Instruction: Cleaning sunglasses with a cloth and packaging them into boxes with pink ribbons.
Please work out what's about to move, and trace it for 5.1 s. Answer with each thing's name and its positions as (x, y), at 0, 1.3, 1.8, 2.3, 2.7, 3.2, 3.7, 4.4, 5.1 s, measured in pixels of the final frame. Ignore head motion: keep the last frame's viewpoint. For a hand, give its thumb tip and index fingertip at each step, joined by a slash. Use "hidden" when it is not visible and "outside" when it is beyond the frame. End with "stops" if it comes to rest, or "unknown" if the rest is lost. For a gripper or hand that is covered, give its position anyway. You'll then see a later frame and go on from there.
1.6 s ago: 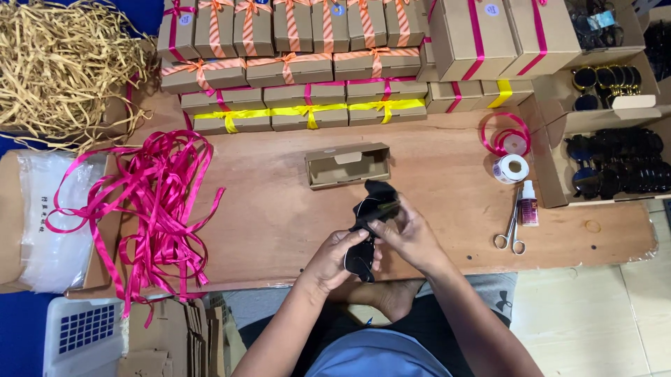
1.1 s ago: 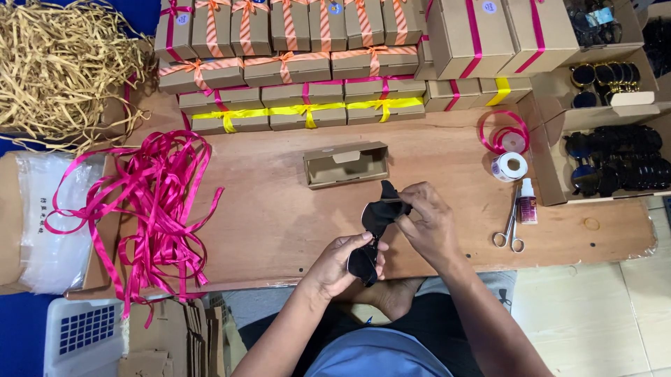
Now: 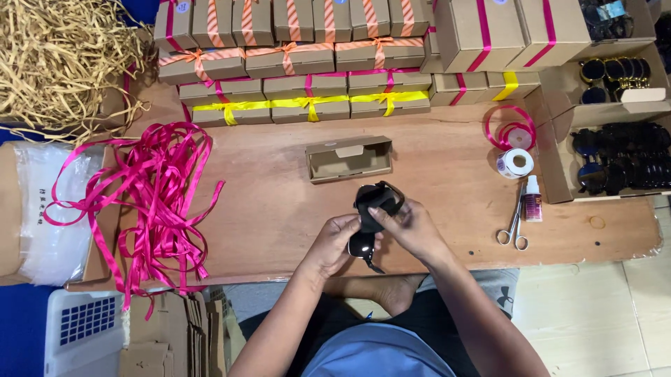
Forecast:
black sunglasses: (368, 226) (353, 211) (354, 214) (351, 215) (352, 217) (338, 206) (361, 223) (380, 236) (377, 233)
black cleaning cloth: (376, 205) (371, 220) (373, 225) (375, 222) (372, 224) (387, 219) (385, 209) stops
left hand: (360, 218)/(375, 224) (355, 211)/(366, 204) (357, 213)/(363, 208) (357, 212)/(362, 208) (357, 215)/(362, 210) (338, 201)/(334, 192) (368, 227)/(365, 210) (374, 231)/(372, 235) (371, 230)/(368, 232)
right hand: (376, 212)/(372, 203) (371, 222)/(367, 215) (375, 228)/(368, 224) (376, 229)/(369, 222) (373, 228)/(363, 221) (389, 218)/(382, 219) (386, 207)/(380, 202) (387, 202)/(376, 203) (381, 208)/(378, 205)

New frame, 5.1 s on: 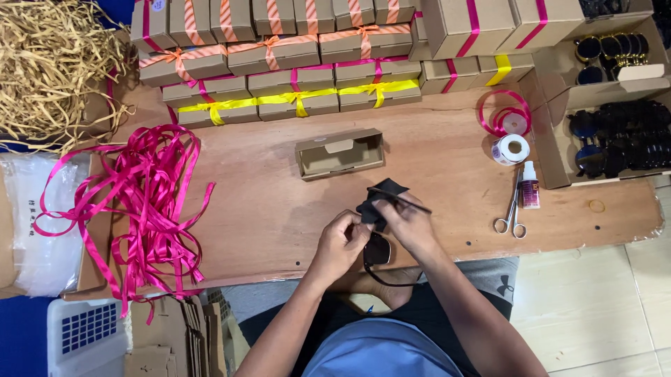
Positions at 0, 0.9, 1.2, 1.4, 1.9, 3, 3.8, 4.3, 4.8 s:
black sunglasses: (375, 229) (370, 229) (369, 227) (369, 227) (372, 229) (375, 229) (371, 216) (370, 206) (372, 206)
black cleaning cloth: (381, 203) (383, 207) (381, 207) (384, 209) (385, 206) (382, 206) (402, 200) (388, 228) (379, 223)
left hand: (369, 227)/(366, 229) (364, 223)/(363, 228) (363, 221)/(363, 228) (366, 222)/(366, 227) (367, 221)/(366, 227) (370, 224)/(367, 229) (363, 213)/(361, 221) (361, 204)/(362, 209) (364, 208)/(365, 213)
right hand: (379, 204)/(376, 200) (382, 208)/(378, 207) (381, 217)/(376, 213) (382, 220)/(379, 216) (386, 206)/(383, 210) (381, 205)/(375, 205) (401, 196)/(398, 196) (392, 224)/(391, 225) (376, 225)/(374, 213)

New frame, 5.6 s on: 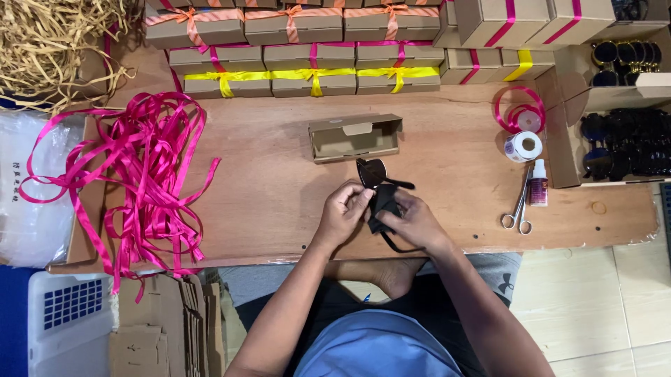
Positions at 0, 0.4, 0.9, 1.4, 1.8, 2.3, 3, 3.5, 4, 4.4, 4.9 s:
black sunglasses: (374, 191) (378, 192) (376, 192) (371, 192) (373, 195) (375, 193) (378, 193) (369, 192) (379, 197) (382, 202) (375, 191)
black cleaning cloth: (384, 207) (387, 206) (388, 210) (398, 199) (388, 204) (385, 206) (390, 216) (388, 216) (391, 214) (390, 209) (385, 210)
left hand: (370, 193)/(369, 199) (372, 195)/(372, 200) (371, 194)/(369, 197) (370, 198)/(370, 194) (370, 198)/(370, 200) (370, 197)/(369, 203) (374, 198)/(369, 205) (367, 197)/(362, 204) (375, 202)/(369, 209) (377, 205)/(370, 209) (373, 192)/(366, 199)
right hand: (381, 213)/(377, 205) (382, 208)/(379, 201) (386, 210)/(379, 206) (397, 200)/(394, 192) (382, 209)/(377, 200) (381, 213)/(376, 208) (388, 216)/(379, 213) (387, 220)/(381, 208) (383, 220)/(381, 209) (383, 218)/(380, 205) (385, 214)/(381, 206)

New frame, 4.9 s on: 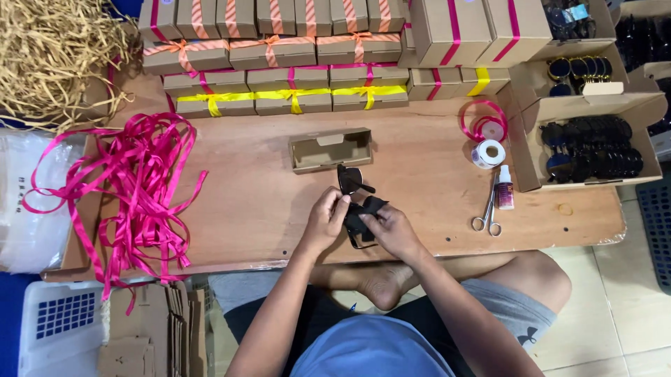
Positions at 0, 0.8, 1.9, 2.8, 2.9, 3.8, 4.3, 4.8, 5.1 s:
black sunglasses: (352, 198) (363, 204) (366, 197) (361, 184) (364, 184) (357, 182) (360, 185) (370, 194) (374, 197)
black cleaning cloth: (364, 216) (369, 181) (402, 168) (371, 199) (373, 199) (378, 206) (381, 205) (386, 191) (384, 179)
left hand: (348, 197)/(342, 204) (361, 201)/(362, 190) (362, 198)/(356, 205) (358, 188)/(358, 196) (361, 189)/(359, 196) (353, 185)/(351, 191) (359, 187)/(356, 196) (366, 195)/(361, 202) (369, 201)/(364, 201)
right hand: (363, 219)/(360, 213) (366, 184)/(363, 183) (396, 171)/(395, 168) (374, 201)/(379, 185) (366, 203)/(376, 177) (376, 208)/(373, 182) (389, 196)/(388, 188) (394, 186)/(397, 172) (378, 182)/(381, 172)

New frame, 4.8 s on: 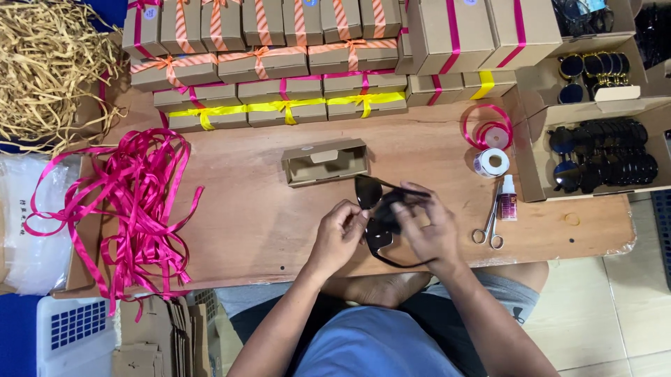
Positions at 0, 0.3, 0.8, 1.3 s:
black sunglasses: (372, 213) (376, 218) (380, 225) (373, 215)
left hand: (368, 213)/(363, 221) (371, 221)/(366, 220) (374, 225)/(373, 231) (367, 214)/(362, 223)
right hand: (397, 207)/(401, 190) (380, 202)/(383, 192) (392, 206)/(384, 198) (388, 224)/(382, 214)

